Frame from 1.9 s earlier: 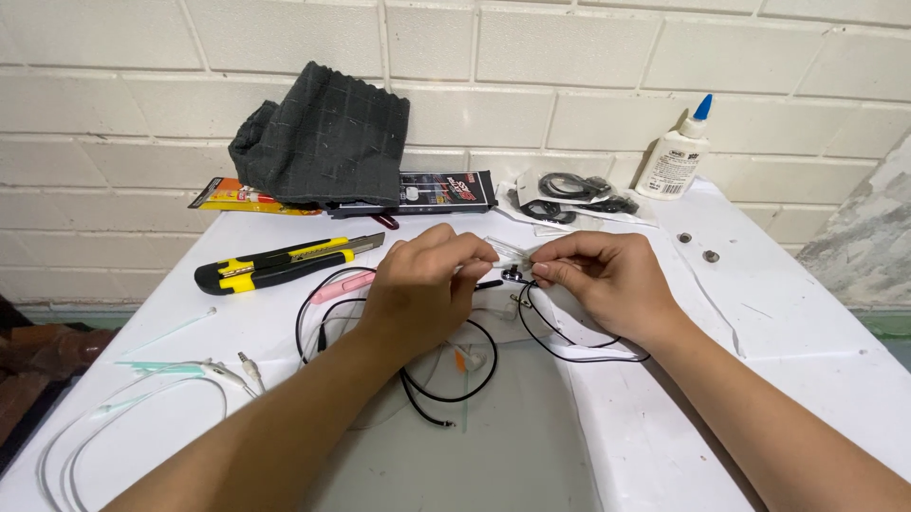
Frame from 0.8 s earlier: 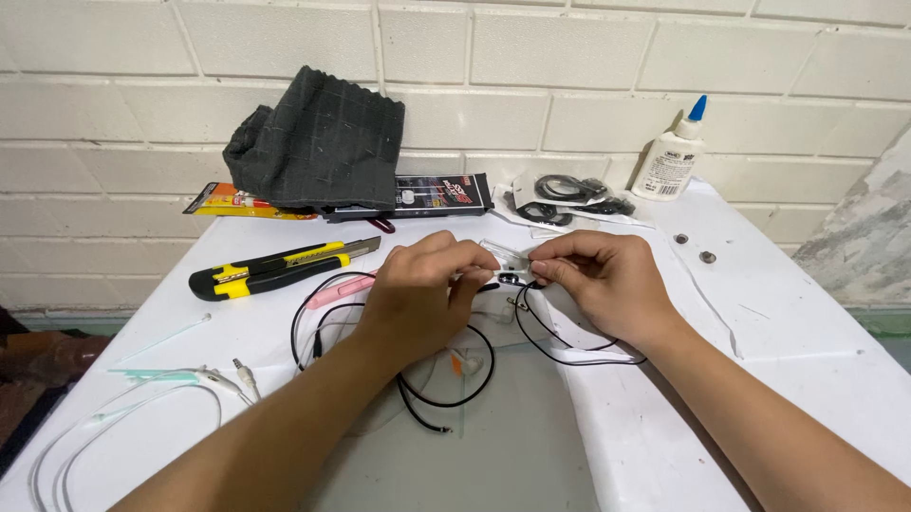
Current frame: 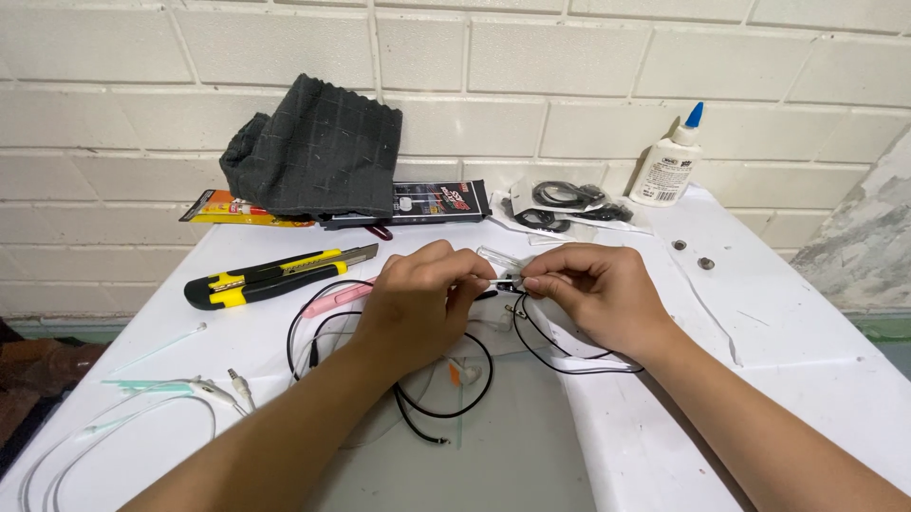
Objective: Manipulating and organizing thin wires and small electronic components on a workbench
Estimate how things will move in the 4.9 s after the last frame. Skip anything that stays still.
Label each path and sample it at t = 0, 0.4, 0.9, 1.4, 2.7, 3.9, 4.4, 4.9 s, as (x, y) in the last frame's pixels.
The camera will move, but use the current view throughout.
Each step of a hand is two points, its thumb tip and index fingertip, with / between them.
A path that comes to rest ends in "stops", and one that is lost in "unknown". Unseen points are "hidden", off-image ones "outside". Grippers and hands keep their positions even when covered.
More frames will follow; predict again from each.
left hand: (479, 279)/(484, 285) (486, 285)/(485, 290) (487, 283)/(484, 288) (482, 275)/(487, 280) (476, 269)/(485, 279) (477, 294)/(483, 292) (475, 293)/(473, 298) (464, 292)/(481, 294)

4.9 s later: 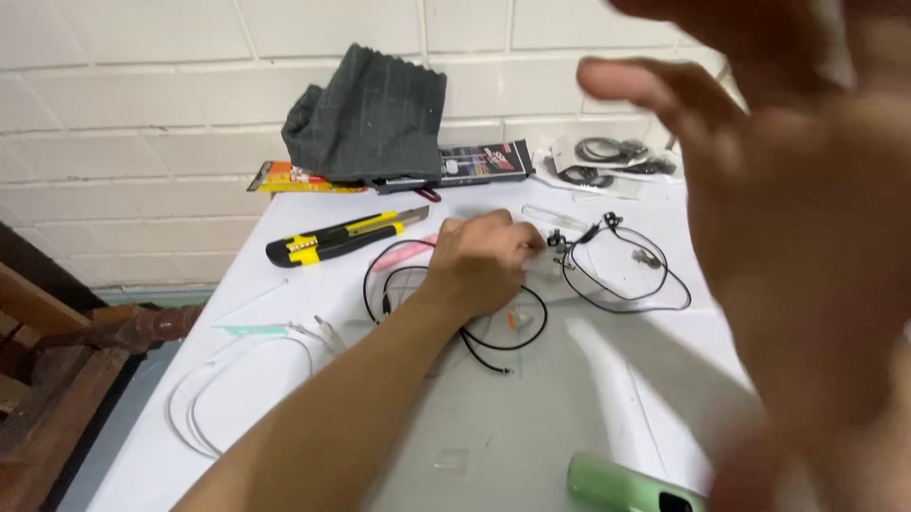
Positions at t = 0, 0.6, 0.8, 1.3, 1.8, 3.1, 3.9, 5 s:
white USB cable: (239, 367) (241, 369) (240, 367) (188, 372) (184, 372) (201, 377) stops
thin black earphone cable with clip: (615, 266) (615, 266) (615, 266) (611, 296) (605, 293) stops
left hand: (517, 252)/(532, 253) (525, 243)/(530, 243) (521, 242)/(526, 241) (417, 181)/(427, 172) (424, 186)/(429, 183) (500, 222)/(505, 226) (492, 227)/(509, 232) (495, 229)/(509, 237)
right hand: (870, 106)/outside (564, 257)/(558, 236) (568, 254)/(559, 237) (572, 242)/(564, 233) (581, 231)/(571, 223) (562, 235)/(556, 223) (558, 248)/(551, 231) (551, 256)/(542, 235)

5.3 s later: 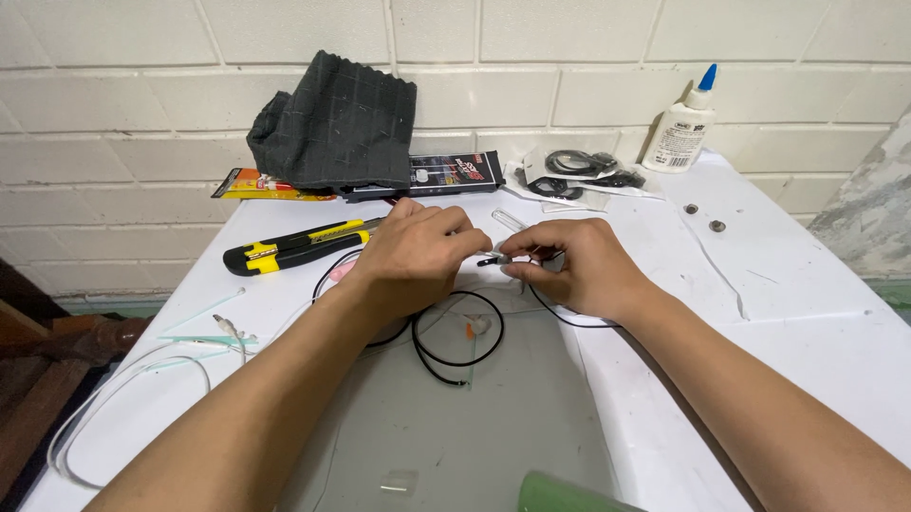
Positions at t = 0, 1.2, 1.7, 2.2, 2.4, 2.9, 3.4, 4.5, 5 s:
small grey connector sleeve: (497, 252) (502, 247) (501, 248) (508, 241) (508, 240) (504, 247) (507, 243) (514, 236) (515, 238)
left hand: (461, 243)/(472, 251) (477, 243)/(474, 251) (482, 249)/(474, 254) (478, 240)/(473, 238) (478, 235)/(469, 232) (491, 242)/(475, 245) (488, 235)/(474, 235) (484, 235)/(475, 223) (481, 228)/(461, 232)
right hand: (515, 273)/(503, 251) (510, 256)/(503, 254) (511, 254)/(505, 253) (521, 243)/(517, 242) (522, 241)/(517, 241) (516, 243)/(514, 250) (520, 241)/(519, 253) (530, 236)/(523, 239) (528, 237)/(518, 240)

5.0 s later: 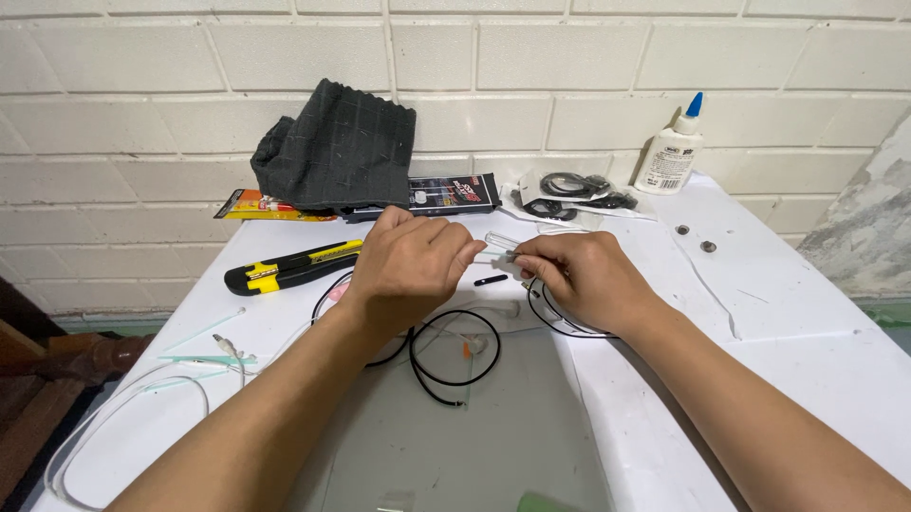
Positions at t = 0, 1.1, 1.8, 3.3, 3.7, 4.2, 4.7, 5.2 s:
left hand: (477, 247)/(458, 251) (476, 247)/(462, 250) (457, 247)/(467, 255) (460, 245)/(469, 258) (474, 253)/(475, 259) (474, 252)/(466, 250) (479, 253)/(470, 246) (472, 247)/(457, 245)

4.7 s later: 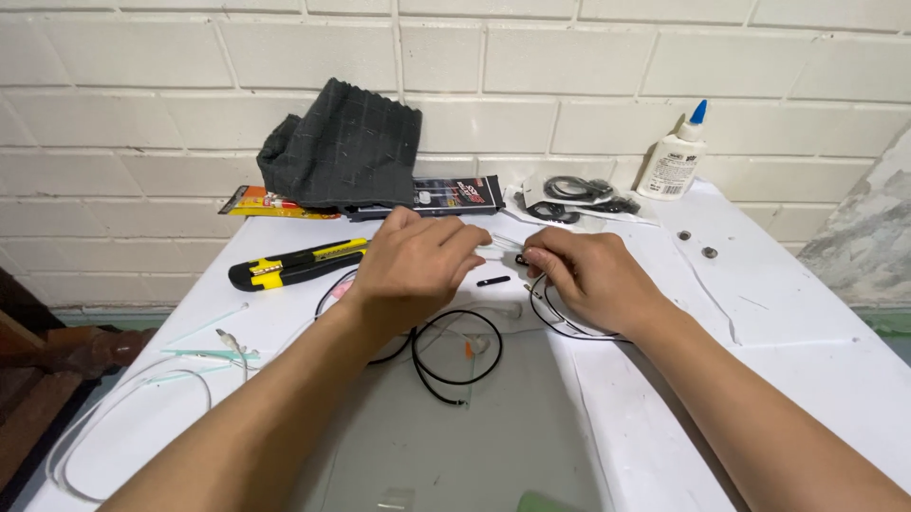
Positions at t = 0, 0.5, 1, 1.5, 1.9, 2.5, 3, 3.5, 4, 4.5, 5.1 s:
small grey connector sleeve: (520, 250) (521, 247) (521, 247) (519, 248) (514, 254) (522, 246) (499, 261) (506, 258) (498, 259) stops
left hand: (484, 254)/(475, 246) (477, 248)/(463, 245) (484, 259)/(475, 243) (477, 252)/(474, 245) (476, 252)/(465, 252) (464, 253)/(456, 261) (460, 260)/(449, 258) (477, 259)/(463, 262) (484, 258)/(476, 257) (484, 252)/(474, 250) (484, 260)/(479, 262)
right hand: (530, 251)/(525, 260) (530, 246)/(525, 253) (531, 245)/(524, 253) (532, 249)/(525, 255) (530, 251)/(523, 250) (547, 249)/(530, 235) (550, 256)/(518, 239) (524, 260)/(514, 255) (514, 261)/(504, 244) stops

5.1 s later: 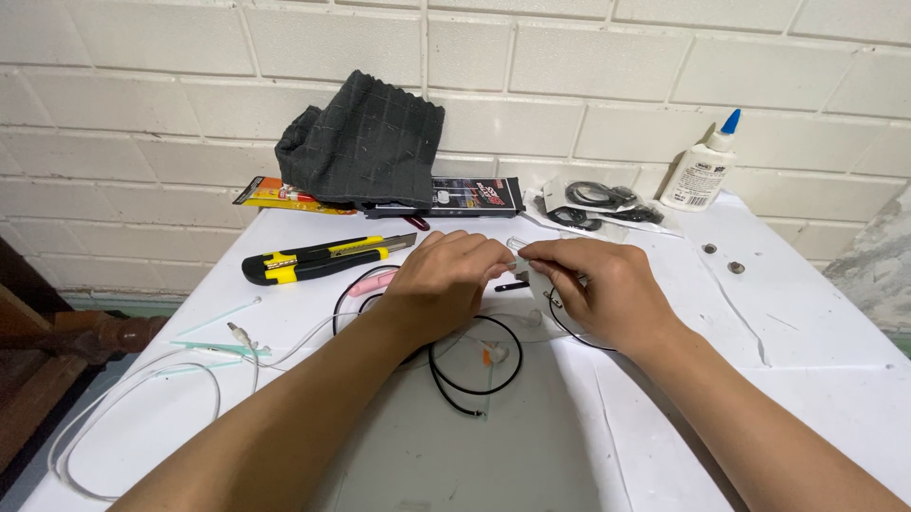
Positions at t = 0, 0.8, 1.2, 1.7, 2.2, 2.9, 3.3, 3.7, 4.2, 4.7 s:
right hand: (539, 263)/(523, 255) (538, 262)/(524, 256) (537, 269)/(534, 235) (524, 288)/(522, 283) (542, 273)/(538, 259) (548, 259)/(548, 246) (536, 280)/(537, 261) (541, 265)/(540, 256) stops

